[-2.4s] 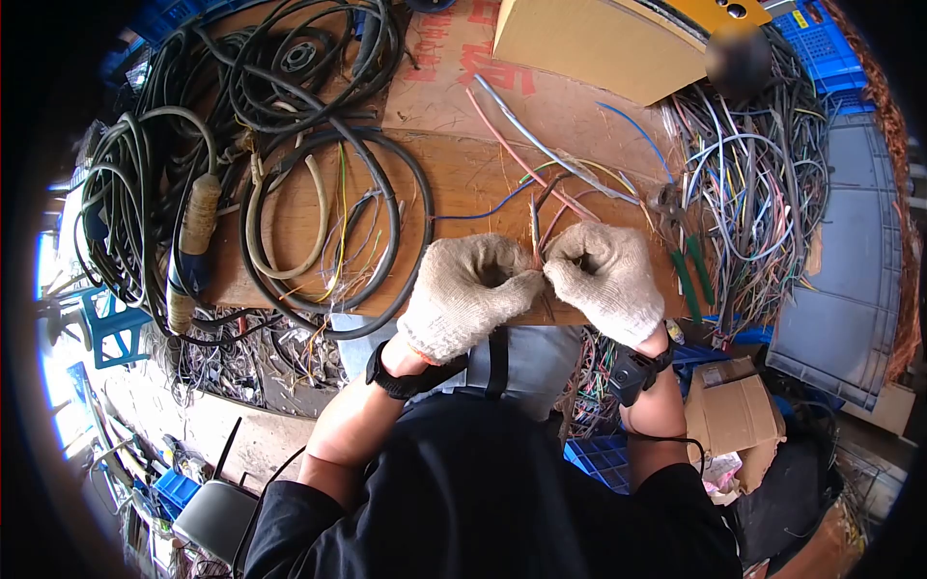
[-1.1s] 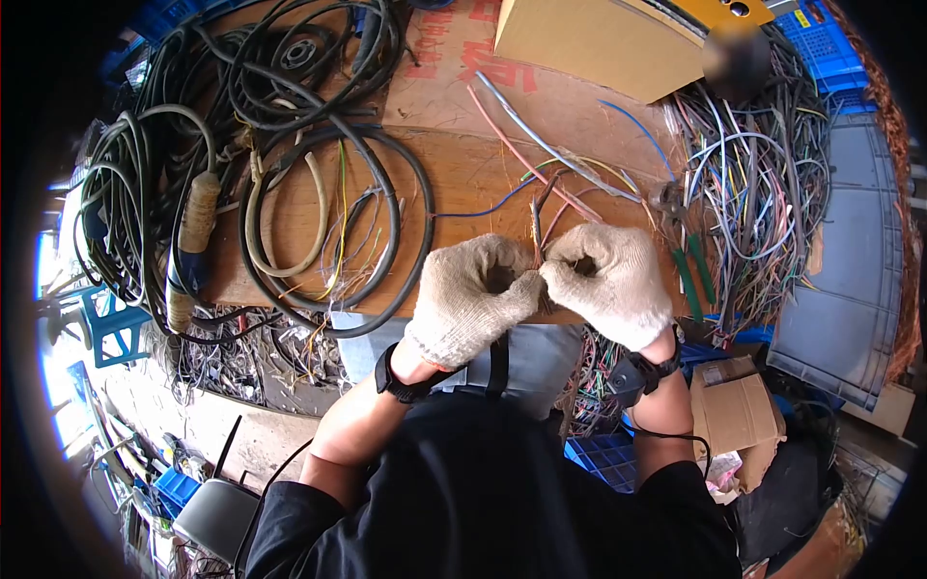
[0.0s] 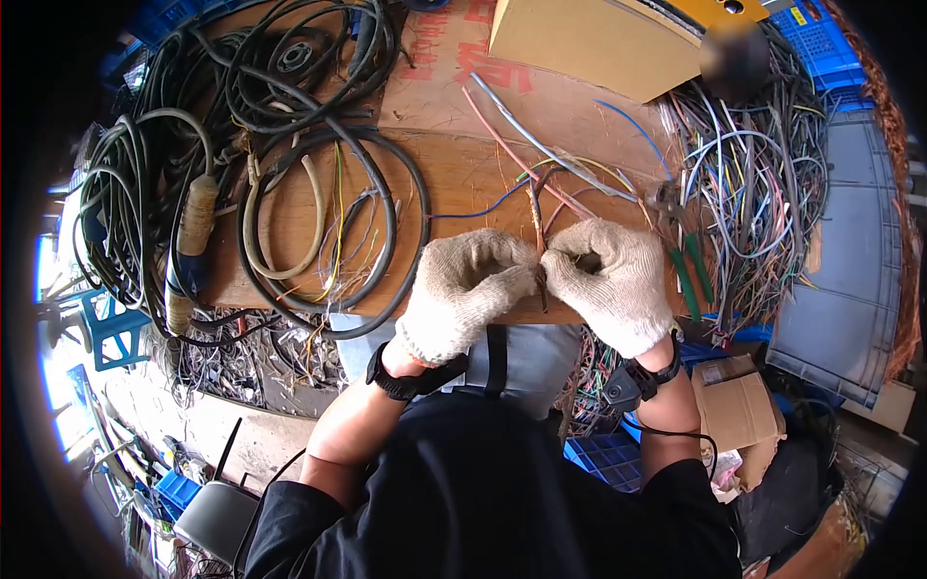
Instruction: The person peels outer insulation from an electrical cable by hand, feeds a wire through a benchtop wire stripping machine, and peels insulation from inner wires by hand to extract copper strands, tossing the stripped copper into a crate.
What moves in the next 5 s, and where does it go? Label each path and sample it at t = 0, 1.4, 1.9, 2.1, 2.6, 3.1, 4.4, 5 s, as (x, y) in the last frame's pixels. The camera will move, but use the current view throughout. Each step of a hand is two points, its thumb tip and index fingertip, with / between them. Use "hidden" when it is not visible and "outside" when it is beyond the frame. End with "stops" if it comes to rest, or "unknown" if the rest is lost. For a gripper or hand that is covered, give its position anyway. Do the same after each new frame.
short black cable with frayed copper strands: (537, 221) (503, 200) (494, 187) (495, 188) (492, 195) (486, 189) (515, 201) (485, 192)
left hand: (527, 275)/(528, 267) (519, 260)/(521, 247) (507, 251)/(512, 229) (509, 251)/(515, 231) (508, 249)/(513, 217) (501, 247)/(504, 213) (532, 280)/(528, 269) (504, 248)/(501, 215)
right hand: (548, 262)/(552, 254) (606, 240)/(592, 238) (605, 258)/(601, 264) (604, 257)/(599, 263) (601, 250)/(597, 258) (591, 253)/(592, 256) stops

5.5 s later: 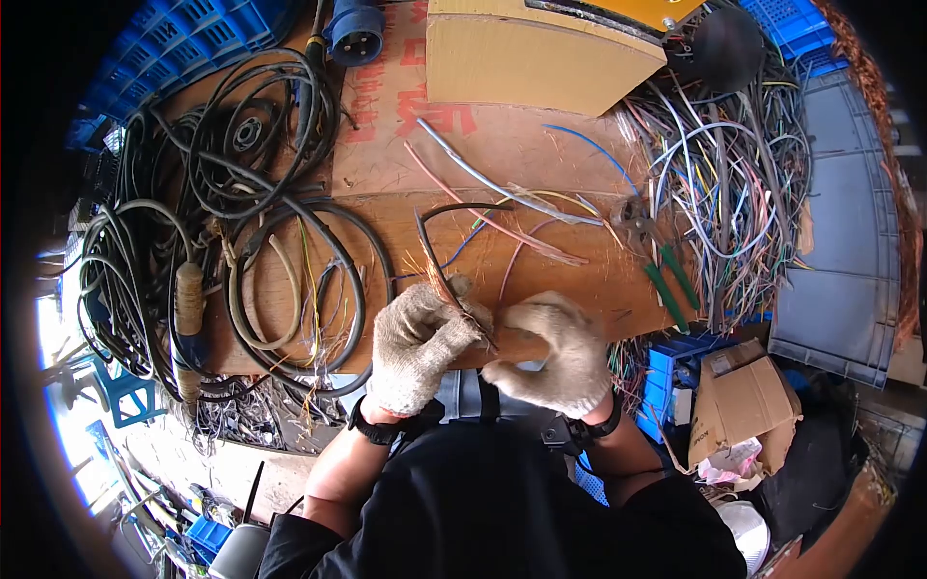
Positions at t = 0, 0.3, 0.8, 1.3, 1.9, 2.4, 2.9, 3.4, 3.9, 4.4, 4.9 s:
short black cable with frayed copper strands: (433, 262) (431, 264) (419, 268) (420, 269) (442, 270) (462, 257) (462, 258) (428, 274) (420, 273) stops
left hand: (470, 327)/(467, 298) (478, 322)/(467, 291) (458, 313)/(448, 277) (460, 315)/(451, 282) (483, 328)/(472, 296) (472, 327)/(467, 316) (478, 321)/(482, 298) (474, 318)/(481, 308) (455, 308)/(469, 301) (457, 311)/(467, 307) (469, 317)/(476, 311)
right hand: (491, 359)/(515, 321) (480, 349)/(499, 326) (485, 356)/(521, 335) (487, 357)/(516, 324) (500, 320)/(509, 303) (512, 313)/(526, 298) (509, 315)/(519, 302) (480, 335)/(492, 313) (501, 339)/(501, 318) (490, 343)/(494, 326) (494, 329)/(494, 320)

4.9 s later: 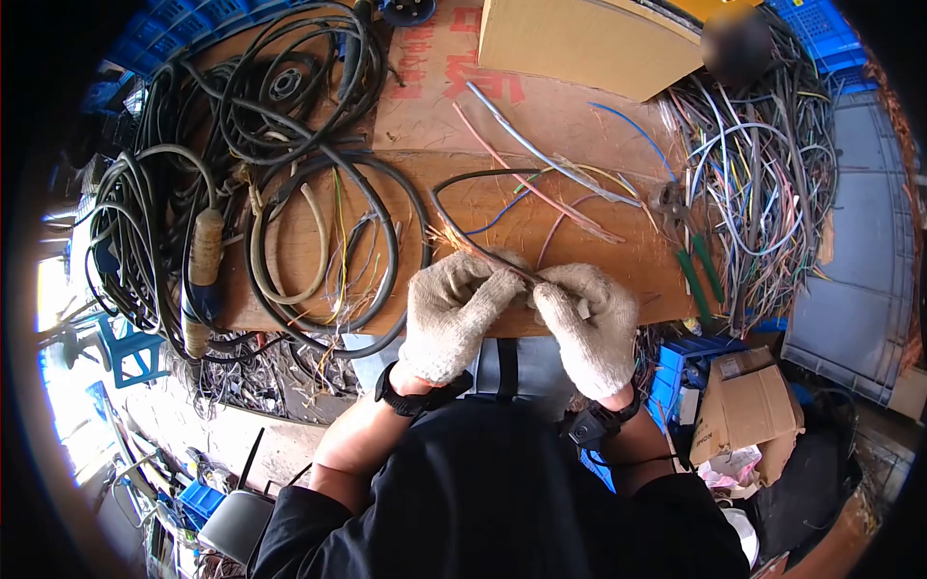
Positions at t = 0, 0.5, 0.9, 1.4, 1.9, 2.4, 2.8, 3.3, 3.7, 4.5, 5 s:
short black cable with frayed copper strands: (461, 234) (459, 234) (463, 230) (468, 231) (469, 231) (475, 230) (489, 232) (480, 230) (503, 225) (522, 228) (512, 227)
left hand: (511, 279)/(517, 275) (516, 284)/(518, 281) (516, 281)/(520, 276) (514, 279)/(519, 278) (510, 282)/(518, 281) (516, 292)/(521, 296) (524, 296)/(528, 298) (520, 294)/(523, 297) (531, 297)/(528, 298) stops
right hand: (535, 294)/(534, 286) (537, 293)/(539, 284) (532, 298)/(537, 284) (531, 297)/(541, 280) (526, 304)/(541, 284) (562, 293)/(557, 285) (552, 301)/(550, 295) (564, 283)/(558, 280) (553, 307)/(555, 292) stops

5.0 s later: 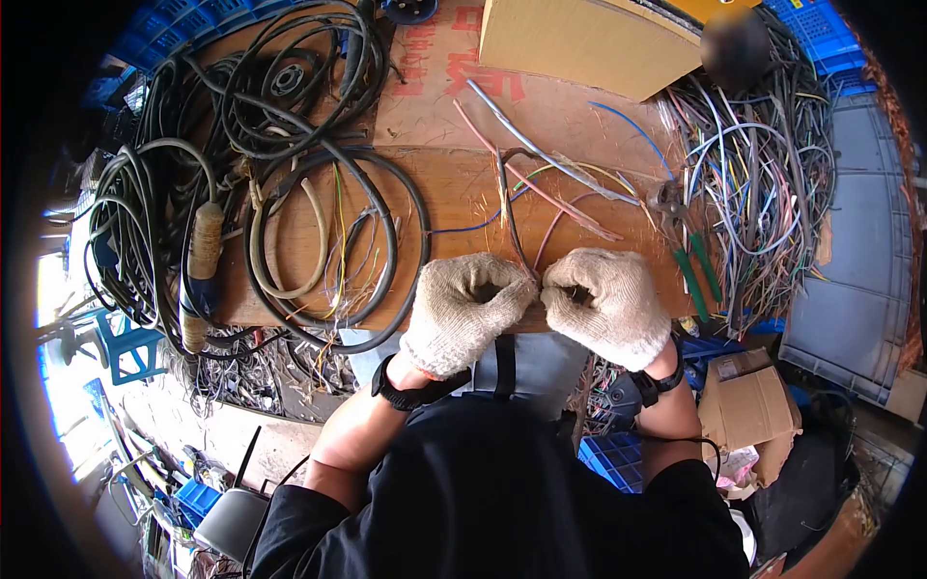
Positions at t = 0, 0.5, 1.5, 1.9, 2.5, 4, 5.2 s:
short black cable with frayed copper strands: (511, 223) (498, 223) (504, 221) (476, 221) (484, 220) (511, 220) (485, 205)
left hand: (528, 287)/(525, 292) (523, 288)/(522, 296) (521, 282)/(522, 288) (512, 280)/(523, 286) (511, 273)/(518, 281) (514, 279)/(518, 287) (517, 253)/(520, 260)
right hand: (548, 302)/(550, 285) (546, 295)/(546, 297) (543, 294)/(545, 284) (544, 284)/(537, 293) (544, 288)/(536, 289) (543, 299)/(541, 290) (543, 286)/(551, 268)

